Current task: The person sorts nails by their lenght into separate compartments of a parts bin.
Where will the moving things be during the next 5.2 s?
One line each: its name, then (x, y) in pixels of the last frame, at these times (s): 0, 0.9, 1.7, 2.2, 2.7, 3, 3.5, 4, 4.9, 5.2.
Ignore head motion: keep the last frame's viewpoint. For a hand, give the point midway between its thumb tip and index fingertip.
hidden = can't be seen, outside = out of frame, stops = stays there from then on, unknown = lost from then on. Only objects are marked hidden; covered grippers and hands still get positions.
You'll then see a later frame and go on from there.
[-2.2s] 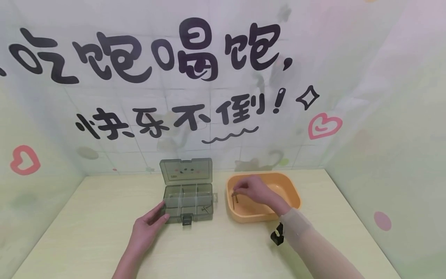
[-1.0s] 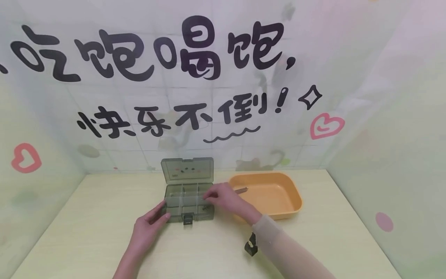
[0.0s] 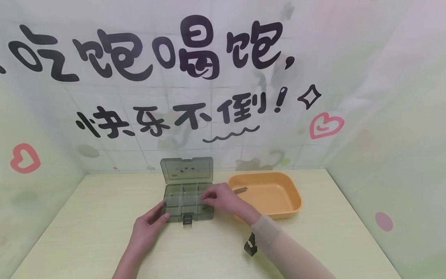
right hand: (197, 201) (220, 184) (228, 191) (230, 195) (230, 198) (229, 198) (230, 198) (235, 198) (236, 194) (235, 194)

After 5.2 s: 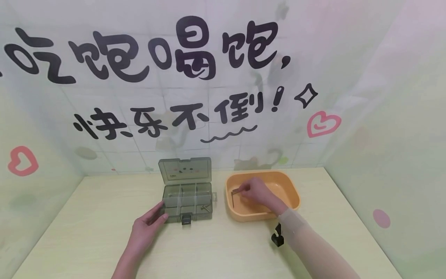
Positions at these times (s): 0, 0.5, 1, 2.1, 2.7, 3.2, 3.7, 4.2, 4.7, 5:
short dark nail: (239, 193) (237, 191) (228, 189) (213, 194) (206, 200) (205, 203) (206, 207) stops
right hand: (234, 194) (233, 191) (223, 191) (208, 195) (200, 201) (199, 201) (203, 196) (210, 190) (218, 187) (223, 185)

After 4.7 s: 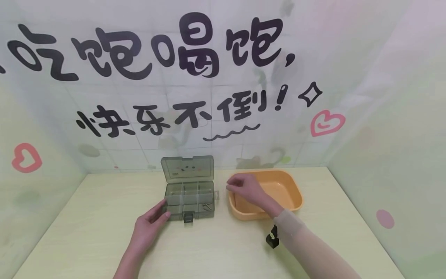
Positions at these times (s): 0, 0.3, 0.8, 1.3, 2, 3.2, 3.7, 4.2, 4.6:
medium dark nail: hidden hidden (238, 192) (238, 192) (240, 194) (240, 193) (240, 191) (238, 187) (232, 185)
right hand: (220, 186) (225, 184) (232, 186) (235, 190) (237, 192) (236, 193) (236, 190) (235, 187) (227, 185)

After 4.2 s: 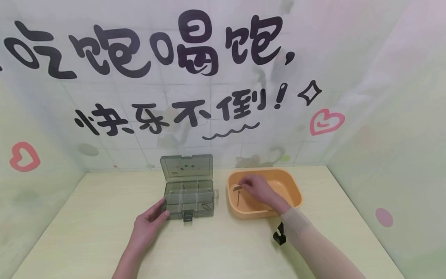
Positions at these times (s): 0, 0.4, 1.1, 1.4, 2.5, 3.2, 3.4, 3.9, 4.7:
medium dark nail: (238, 186) (232, 183) (212, 184) (207, 185) (187, 196) (186, 203) (186, 207) stops
right hand: (234, 186) (227, 184) (209, 185) (202, 186) (184, 196) (182, 196) (183, 196) (193, 193) (222, 183)

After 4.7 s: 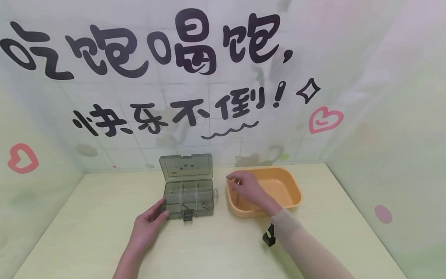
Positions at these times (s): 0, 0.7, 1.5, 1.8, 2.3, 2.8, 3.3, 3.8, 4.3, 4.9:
medium dark nail: (238, 198) (238, 198) (238, 198) (239, 199) (238, 198) (238, 197) (240, 193) (240, 190) (238, 186) (227, 185)
right hand: (221, 182) (233, 184) (232, 192) (232, 192) (236, 194) (238, 196) (239, 194) (238, 192) (237, 188) (226, 188)

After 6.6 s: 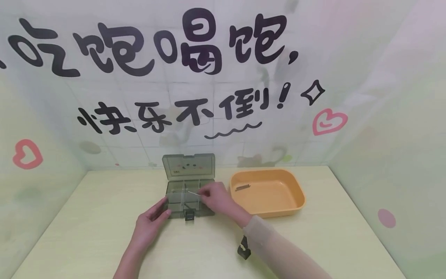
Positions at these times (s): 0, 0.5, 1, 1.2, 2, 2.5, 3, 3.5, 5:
medium dark nail: (194, 193) (191, 195) (189, 196) (189, 201) (189, 206) stops
right hand: (193, 195) (189, 197) (187, 199) (187, 198) (193, 193) (204, 186) (218, 181) (232, 178) (239, 188)

